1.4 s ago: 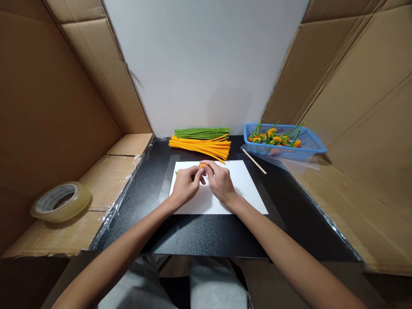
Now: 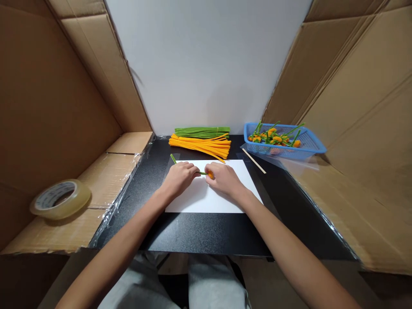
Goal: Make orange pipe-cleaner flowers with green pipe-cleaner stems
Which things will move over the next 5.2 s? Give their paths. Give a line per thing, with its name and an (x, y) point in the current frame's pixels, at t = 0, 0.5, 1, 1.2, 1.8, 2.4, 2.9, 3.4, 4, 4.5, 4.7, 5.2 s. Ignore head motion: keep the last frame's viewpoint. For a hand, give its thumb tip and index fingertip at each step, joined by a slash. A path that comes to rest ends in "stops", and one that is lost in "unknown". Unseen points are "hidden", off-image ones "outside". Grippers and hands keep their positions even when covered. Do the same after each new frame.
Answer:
orange pipe-cleaner flower with green stem: (207, 174) (210, 169) (213, 163) (216, 159) (204, 164) (207, 167) (205, 165) (204, 167) (203, 164) stops
left hand: (200, 173)/(198, 175) (187, 164)/(187, 167) (181, 157)/(181, 156) (179, 150)/(172, 141) (206, 171)/(202, 167) (207, 173)/(204, 171) (205, 172)/(201, 167) (205, 173)/(202, 169) (202, 168)/(199, 162) stops
right hand: (209, 175)/(205, 175) (215, 171)/(211, 172) (217, 165)/(213, 165) (214, 165)/(213, 163) (203, 165)/(204, 166) (209, 164)/(209, 158) (205, 162)/(205, 168) (203, 165)/(204, 172) (202, 165)/(200, 166) (204, 165)/(200, 167) (206, 165)/(201, 166) (205, 162)/(207, 162)

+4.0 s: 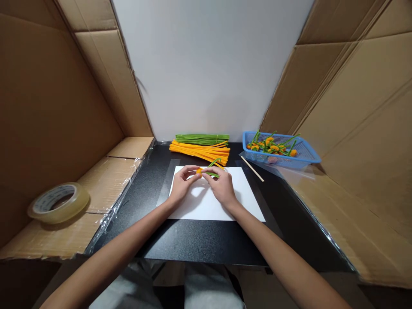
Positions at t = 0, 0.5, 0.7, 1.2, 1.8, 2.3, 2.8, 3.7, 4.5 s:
orange pipe-cleaner flower with green stem: (202, 171) (202, 171) (202, 170) (202, 169) (202, 172) (202, 172) (202, 174) (199, 179) (196, 181)
left hand: (202, 174)/(199, 169) (202, 174)/(201, 169) (203, 174)/(201, 169) (201, 173)/(200, 168) (204, 177)/(201, 173) (204, 178)/(201, 173) (202, 176)/(201, 168) (202, 174)/(202, 176) (205, 176)/(201, 184)
right hand: (202, 172)/(200, 173) (204, 172)/(200, 173) (205, 172)/(201, 173) (205, 169)/(207, 169) (205, 171)/(202, 171) (205, 173)/(202, 171) (205, 174)/(200, 174) (201, 179)/(199, 179) (204, 180)/(199, 184)

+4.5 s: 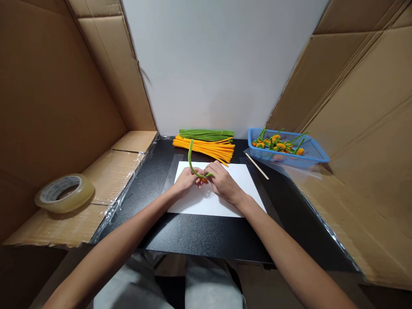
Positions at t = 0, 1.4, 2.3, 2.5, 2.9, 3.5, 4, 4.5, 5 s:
orange pipe-cleaner flower with green stem: (200, 177) (207, 167) (208, 168) (209, 166) (207, 169) (206, 170) (208, 171) (204, 171) (204, 168)
left hand: (210, 171)/(205, 180) (202, 170)/(206, 167) (206, 173)/(209, 165) (197, 167)/(198, 153) (210, 173)/(207, 169) (207, 171)/(205, 170) (210, 172)/(206, 172) (208, 173)/(201, 169) (207, 171)/(202, 166)
right hand: (208, 175)/(203, 180) (211, 169)/(207, 166) (211, 170)/(209, 168) (208, 168)/(209, 166) (205, 169)/(209, 170) (207, 168)/(207, 171) (207, 168)/(208, 173) (207, 172)/(201, 170) (208, 171)/(203, 170)

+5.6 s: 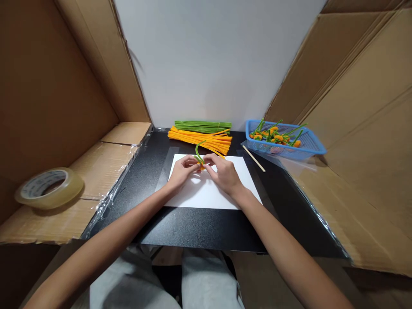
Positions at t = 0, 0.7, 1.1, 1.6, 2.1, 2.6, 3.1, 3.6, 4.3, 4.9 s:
left hand: (204, 165)/(200, 163) (204, 165)/(198, 154) (203, 164)/(183, 143) (202, 165)/(194, 153) (203, 164)/(201, 159) (204, 165)/(202, 161) (205, 168)/(204, 163) (204, 167)/(200, 160) (203, 168)/(200, 162) (207, 171)/(203, 164)
right hand: (205, 165)/(201, 161) (206, 163)/(200, 164) (204, 163)/(203, 164) (203, 160)/(203, 166) (203, 160)/(203, 162) (207, 161)/(202, 162) (205, 163)/(202, 164) (206, 165)/(200, 167) (206, 166)/(202, 167) (206, 166)/(207, 168)

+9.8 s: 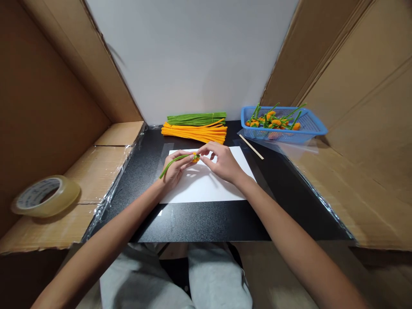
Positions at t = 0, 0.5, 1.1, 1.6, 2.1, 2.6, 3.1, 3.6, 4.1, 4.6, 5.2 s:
left hand: (196, 157)/(193, 155) (196, 160)/(198, 153) (192, 168)/(198, 167) (195, 163)/(192, 163) (198, 166)/(195, 161) (198, 163)/(196, 162) (200, 159)/(195, 158) (196, 158)/(197, 158) (197, 160)/(194, 156) (195, 160)/(196, 160) (194, 158)/(195, 159)

